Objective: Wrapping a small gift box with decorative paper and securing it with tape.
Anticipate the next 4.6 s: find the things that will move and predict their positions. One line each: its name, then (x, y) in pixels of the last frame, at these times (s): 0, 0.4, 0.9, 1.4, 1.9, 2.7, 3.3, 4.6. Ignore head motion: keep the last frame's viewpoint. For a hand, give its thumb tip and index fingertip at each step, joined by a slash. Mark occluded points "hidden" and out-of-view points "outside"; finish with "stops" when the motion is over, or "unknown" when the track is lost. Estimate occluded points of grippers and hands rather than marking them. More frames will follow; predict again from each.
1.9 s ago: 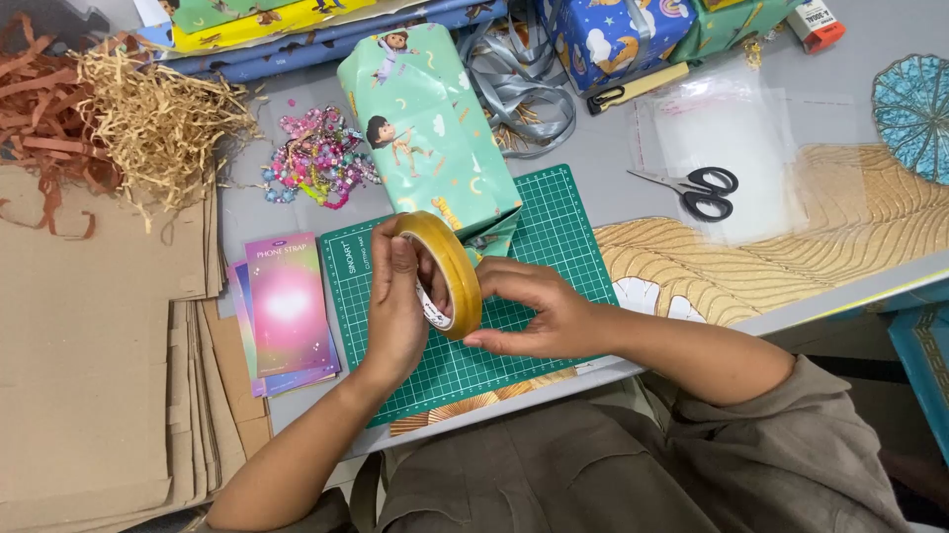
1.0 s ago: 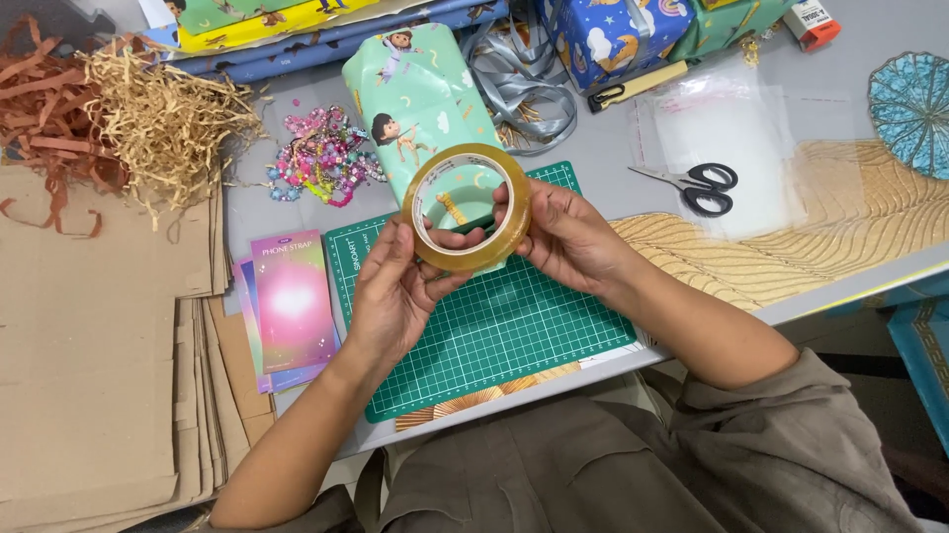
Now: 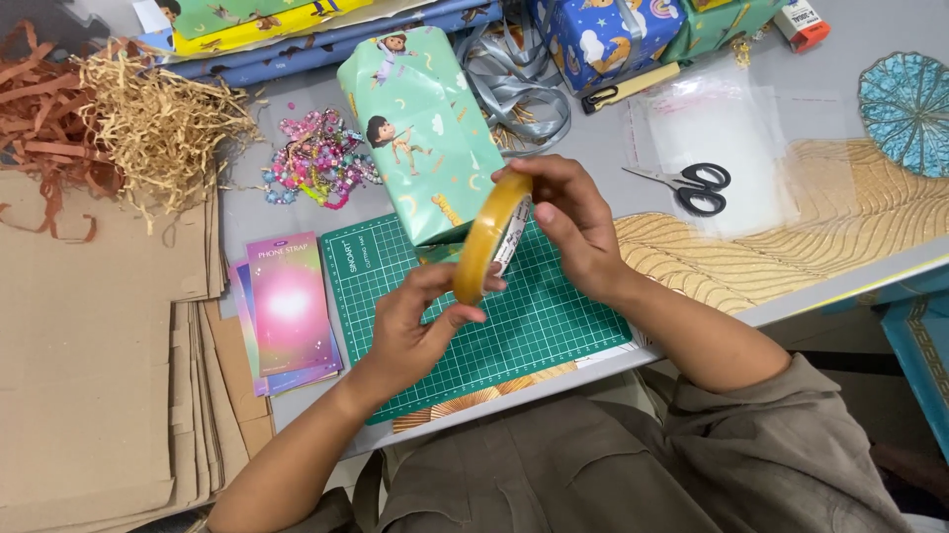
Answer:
roll of clear yellowish tape: (494, 238) (507, 255) (487, 239) (468, 224) (464, 222) (458, 248) (456, 263) (458, 257)
left hand: (493, 313)/(478, 266) (507, 315)/(501, 300) (489, 287)/(487, 288) (473, 265)/(478, 272) (470, 271)/(473, 273) (450, 269)/(448, 264) (462, 291)/(467, 288) (474, 308)/(438, 323)
right hand: (548, 205)/(518, 162) (540, 264)/(532, 218) (528, 293)/(523, 260) (502, 271)/(505, 255) (489, 298)/(476, 247) (517, 257)/(487, 245) (502, 288)/(487, 278) (511, 284)/(481, 277)

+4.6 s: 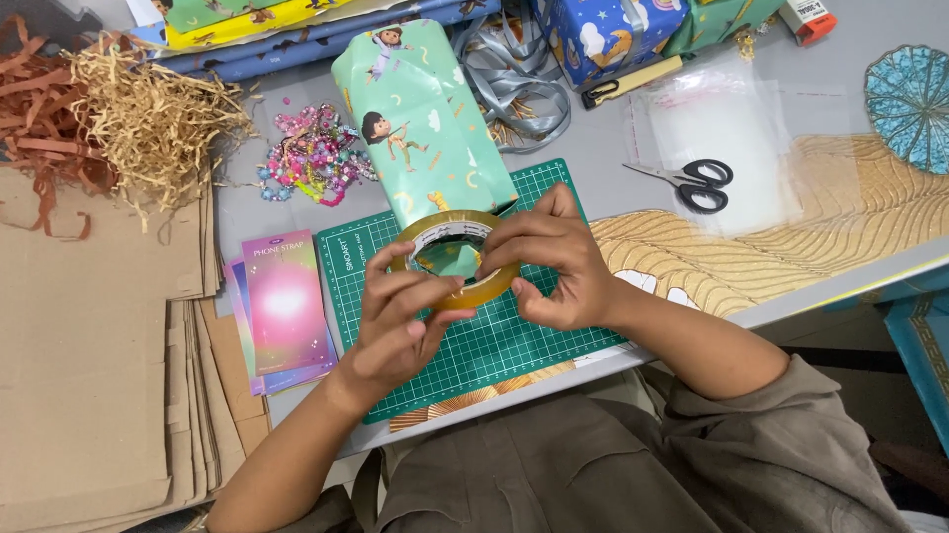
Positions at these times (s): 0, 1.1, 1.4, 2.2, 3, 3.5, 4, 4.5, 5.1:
roll of clear yellowish tape: (455, 258) (468, 245) (467, 244) (460, 261) (472, 246) (451, 240) (440, 237) (425, 196) (417, 222)
left hand: (471, 310)/(435, 326) (422, 266)/(417, 252) (435, 271)/(431, 261) (478, 309)/(457, 334) (437, 272)/(429, 259) (447, 277)/(450, 280) (468, 286)/(455, 247) (442, 234)/(432, 217) (401, 216)/(414, 217)
right hand: (510, 285)/(479, 278) (527, 256)/(500, 257) (521, 254)/(499, 262) (497, 292)/(487, 289) (533, 235)/(499, 239) (482, 284)/(466, 264) (478, 270)/(464, 258) (460, 226)/(451, 212) (460, 236)/(428, 220)

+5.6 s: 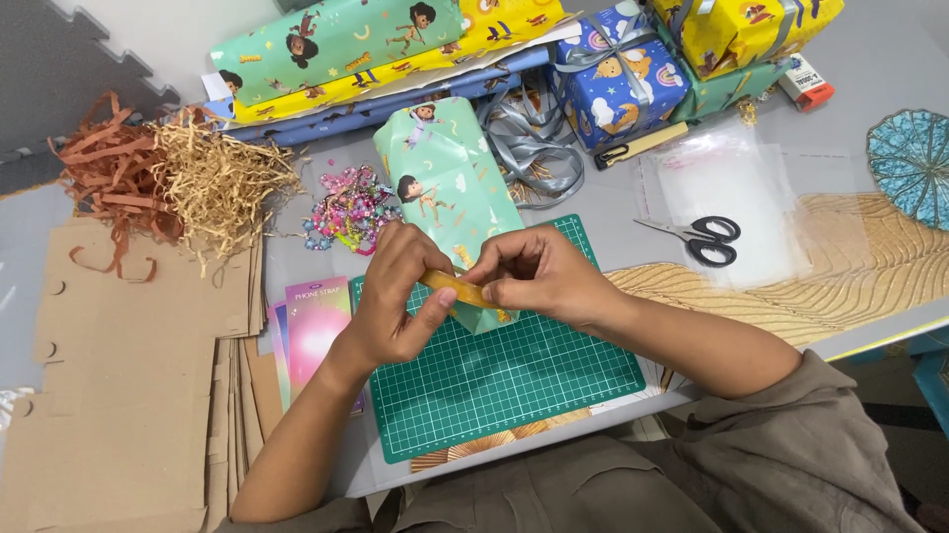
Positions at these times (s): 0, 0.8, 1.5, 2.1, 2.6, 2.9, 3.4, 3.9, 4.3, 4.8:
roll of clear yellowish tape: (457, 287) (444, 230) (428, 240) (426, 246) (429, 245) (431, 245) (426, 248) (433, 256) (431, 253) (439, 257)
left hand: (452, 291)/(455, 281) (470, 273)/(445, 239) (476, 274)/(456, 251) (476, 275)/(459, 253) (470, 267)/(453, 248) (469, 268)/(451, 247) (464, 280)/(452, 244) (472, 304)/(466, 258) (463, 295)/(457, 250) (481, 317)/(476, 271)
right hand: (481, 297)/(464, 285) (486, 233)/(486, 209) (474, 256)/(474, 256) (477, 258)/(474, 256) (473, 252)/(468, 248) (474, 248)/(463, 241) (468, 256)/(467, 251) (471, 267)/(478, 254) (481, 261)/(475, 260) (479, 280)/(491, 269)

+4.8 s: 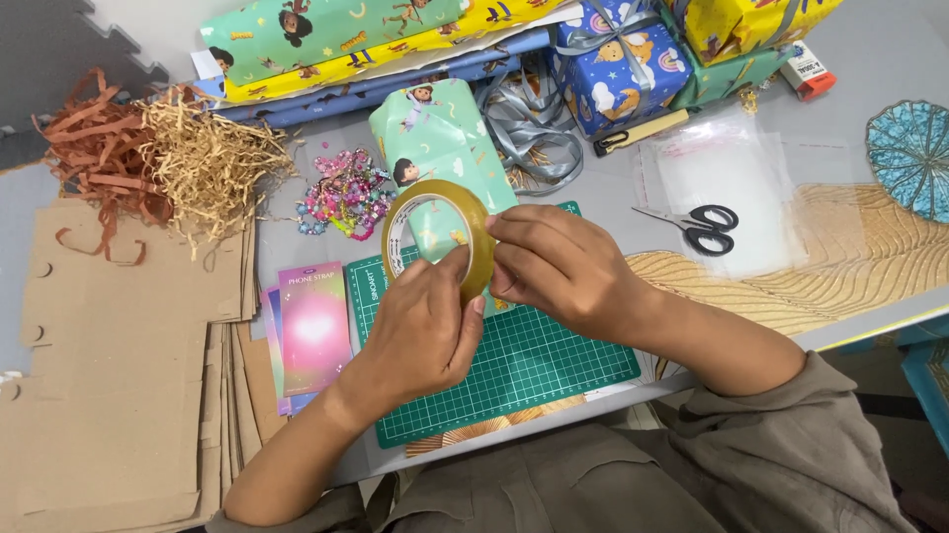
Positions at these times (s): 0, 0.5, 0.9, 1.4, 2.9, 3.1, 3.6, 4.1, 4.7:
roll of clear yellowish tape: (437, 238) (440, 234) (436, 239) (438, 237) (442, 234) (438, 231) (439, 234) (453, 241) (460, 242)
left hand: (479, 299)/(475, 253) (471, 290)/(470, 242) (465, 297)/(466, 250) (464, 290)/(466, 244) (470, 276)/(469, 237) (470, 276)/(467, 234) (468, 273)/(467, 231) (467, 279)/(473, 239) (474, 293)/(479, 250)
right hand: (478, 261)/(491, 250) (489, 246)/(486, 246) (488, 254)/(485, 254) (489, 252)/(484, 251) (482, 231)/(486, 221) (491, 226)/(486, 226) (484, 235)/(489, 240) (492, 221)/(489, 219) (489, 233)/(486, 229)

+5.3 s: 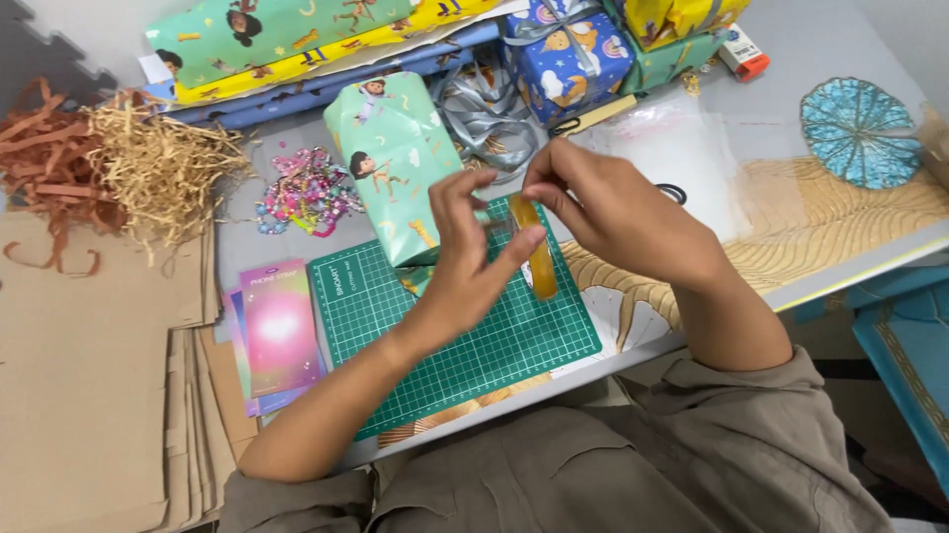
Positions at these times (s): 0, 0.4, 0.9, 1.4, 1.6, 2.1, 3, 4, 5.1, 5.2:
roll of clear yellowish tape: (529, 246) (548, 217) (555, 201) (549, 205) (545, 209) (532, 213) (533, 215) (534, 201) (590, 188) (590, 188)
black-handled scissors: (670, 194) (670, 194) (659, 198) (651, 201) (643, 197) (646, 174) (613, 169) (657, 194) stops
left hand: (538, 234)/(490, 172) (571, 220)/(544, 181) (576, 221)/(569, 151) (568, 230)/(564, 155) (565, 231)/(555, 155) (559, 229)/(542, 154) (560, 232)/(553, 153) (566, 218)/(504, 109) (456, 282)/(416, 198) (450, 267)/(416, 199)
right hand: (532, 193)/(538, 186) (562, 146)/(567, 141) (565, 129)/(565, 123) (673, 223)/(668, 197) (656, 215)/(657, 199) (659, 198)/(655, 158) (629, 184)/(613, 163) (545, 250)/(543, 230) (446, 252)/(444, 245) (449, 248)/(451, 244)

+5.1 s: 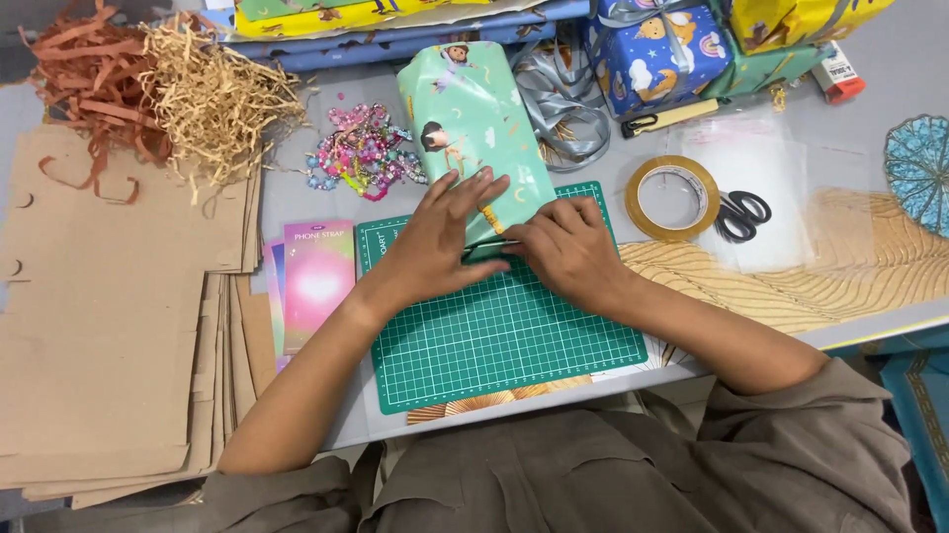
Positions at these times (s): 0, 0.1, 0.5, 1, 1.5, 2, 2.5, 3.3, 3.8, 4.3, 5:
left hand: (511, 270)/(495, 177) (507, 254)/(493, 179) (509, 244)/(499, 184) (507, 244)/(499, 178) (507, 246)/(549, 242) (509, 241)/(499, 207) (496, 243)/(490, 212) (508, 241)/(501, 224) (513, 232)/(520, 240) stops
right hand: (507, 238)/(508, 230) (510, 234)/(515, 230) (511, 232)/(518, 214) (509, 174)/(500, 160) (525, 211)/(538, 228) (572, 168)/(571, 164) (516, 228)/(523, 191) (512, 236)/(522, 232) (511, 235)/(532, 230) (519, 233)/(535, 230) (521, 217)/(581, 174)

